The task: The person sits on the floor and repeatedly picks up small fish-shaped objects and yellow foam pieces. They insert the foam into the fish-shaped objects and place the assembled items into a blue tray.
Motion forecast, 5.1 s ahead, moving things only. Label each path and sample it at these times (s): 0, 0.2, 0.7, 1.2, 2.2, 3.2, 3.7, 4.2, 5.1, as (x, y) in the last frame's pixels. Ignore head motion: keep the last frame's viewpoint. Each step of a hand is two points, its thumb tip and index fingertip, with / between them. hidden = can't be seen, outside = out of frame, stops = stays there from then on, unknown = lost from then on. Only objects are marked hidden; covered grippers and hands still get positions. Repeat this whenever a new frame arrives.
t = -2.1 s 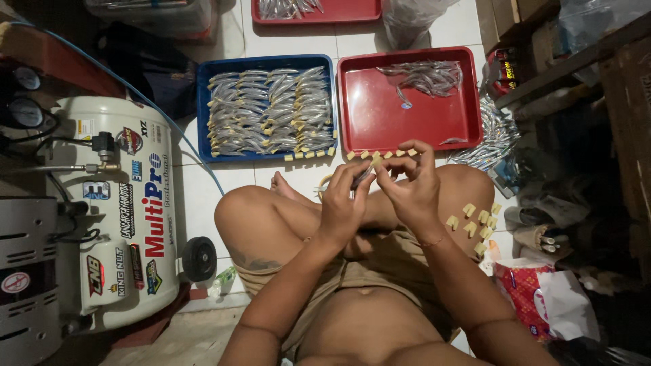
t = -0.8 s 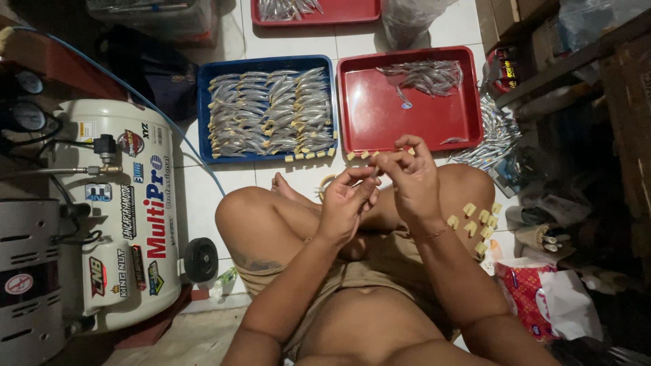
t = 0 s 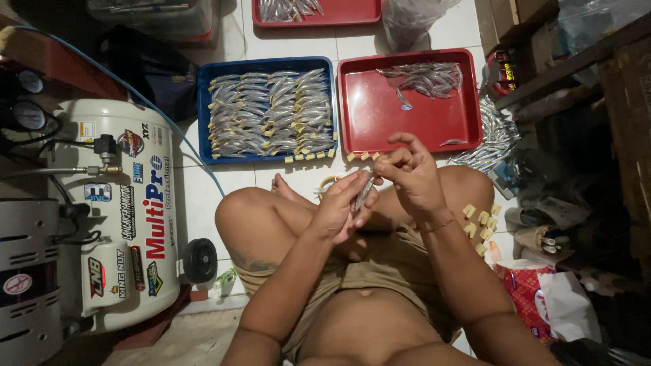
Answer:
small yellow foam piece: (378, 163) (380, 165) (378, 164) (363, 165) hidden hidden hidden hidden hidden
silver fish-shaped lure: hidden hidden hidden hidden hidden (387, 102) (371, 154) (376, 151) (374, 160)
left hand: (364, 173)/(374, 178) (363, 175)/(379, 180) (364, 175)/(381, 180) (360, 170)/(366, 168) (241, 107)/(241, 103) (277, 99)/(275, 84) (356, 149)/(361, 141) (369, 149)/(382, 139) (368, 163)/(379, 148)
right hand: (376, 168)/(391, 138) (394, 145)/(392, 123) (381, 167)/(386, 129) (388, 160)/(398, 135) (392, 100)/(397, 89) (391, 108)/(384, 102) (390, 155)/(390, 153) (461, 205)/(477, 198) (430, 189)/(433, 181)

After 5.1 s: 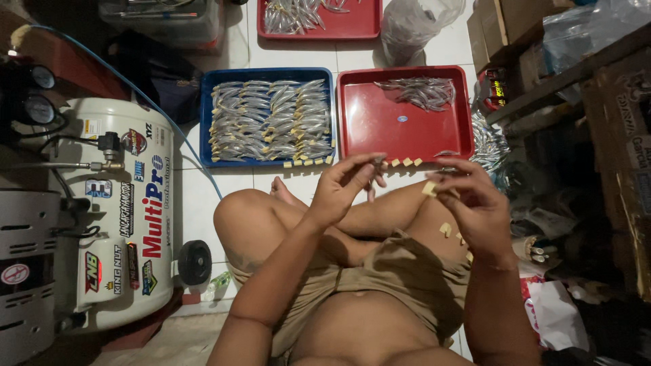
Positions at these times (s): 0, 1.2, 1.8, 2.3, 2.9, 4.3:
silver fish-shaped lure: (376, 166) (377, 197) (375, 199) (369, 202) (362, 177) (364, 181)
small yellow foam piece: (429, 188) (386, 171) (385, 172) (384, 174) (375, 157) (382, 166)
left hand: (371, 168)/(382, 154) (374, 181)/(385, 187) (375, 182)/(387, 188) (372, 184)/(380, 186) (367, 171)/(369, 165) (380, 183)/(378, 176)
right hand: (430, 195)/(433, 188) (390, 166)/(389, 157) (384, 168)/(385, 161) (384, 176)/(387, 153) (380, 171)/(384, 161) (385, 168)/(405, 144)

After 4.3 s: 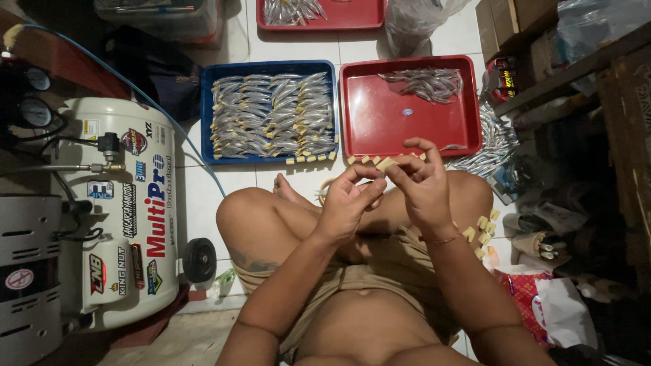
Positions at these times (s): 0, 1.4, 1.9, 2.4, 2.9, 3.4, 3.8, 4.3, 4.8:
silver fish-shaped lure: (366, 181) (367, 177) (371, 177) (372, 183) (374, 197) (370, 196) (371, 198) (365, 187) (341, 131)
small yellow foam piece: (384, 165) (385, 161) (387, 162) (386, 167) (385, 172) (388, 171) (388, 173) (362, 171) hidden
left hand: (383, 183)/(381, 175) (381, 176)/(374, 167) (383, 179)/(378, 168) (385, 183)/(379, 172) (376, 176)/(384, 180) (371, 180)/(384, 182) (372, 182)/(387, 184) (362, 169)/(369, 164) (312, 137)/(318, 127)
right hand: (387, 168)/(408, 142) (390, 165)/(407, 158) (389, 166)/(418, 151) (391, 158)/(407, 146) (386, 168)/(412, 137) (392, 163)/(397, 129) (397, 160)/(418, 142) (364, 199)/(377, 177) (370, 144)/(376, 123)

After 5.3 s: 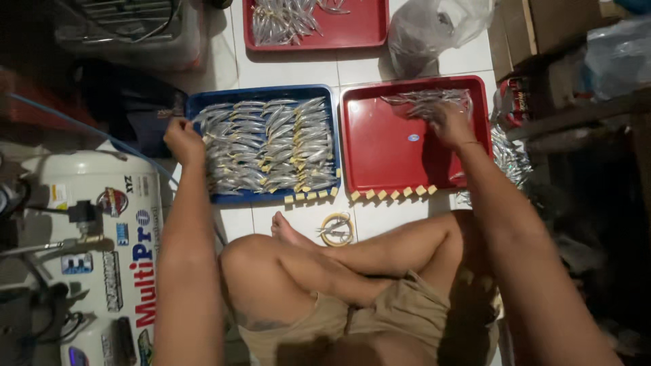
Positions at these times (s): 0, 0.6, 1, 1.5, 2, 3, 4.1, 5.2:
silver fish-shaped lure: hidden hidden (388, 218) (408, 286) (399, 277) (391, 262) (372, 228) (390, 292)
small yellow foam piece: (431, 189) (431, 189) (431, 189) (431, 189) (431, 189) (429, 184) (432, 169) (402, 292)
left hand: (189, 123)/(190, 123) (243, 125)/(239, 121) (385, 216)/(388, 224) (398, 275)/(416, 273) (390, 269)/(408, 268) (378, 261)/(396, 256) (369, 233)/(373, 221) (384, 281)/(402, 280)
right hand: (428, 122)/(429, 103) (427, 113)/(427, 110) (382, 227)/(382, 215) (407, 312)/(420, 306) (462, 177)/(468, 173) (429, 188)/(435, 187) (434, 177)/(433, 154) (402, 286)/(402, 281)

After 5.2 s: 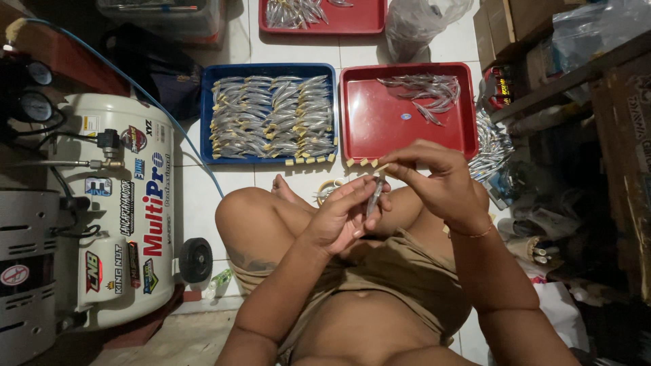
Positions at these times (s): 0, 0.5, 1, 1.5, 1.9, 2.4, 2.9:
silver fish-shaped lure: (374, 196) (375, 195) (373, 202) (362, 172) (366, 173) (361, 179) (364, 180)
small yellow foam piece: (380, 169) (380, 168) (386, 172) (374, 153) (377, 152) (376, 155) (382, 157)
left hand: (369, 185)/(385, 187) (372, 184)/(387, 187) (373, 184)/(383, 186) (366, 171)/(367, 163) (369, 172)/(369, 164) (377, 176)/(370, 167) (377, 180)/(372, 172)
right hand: (381, 167)/(381, 160) (379, 168)/(378, 163) (382, 176)/(388, 166) (383, 168)/(389, 151) (386, 167)/(380, 170) (380, 158)/(386, 160) (381, 166)/(404, 141)

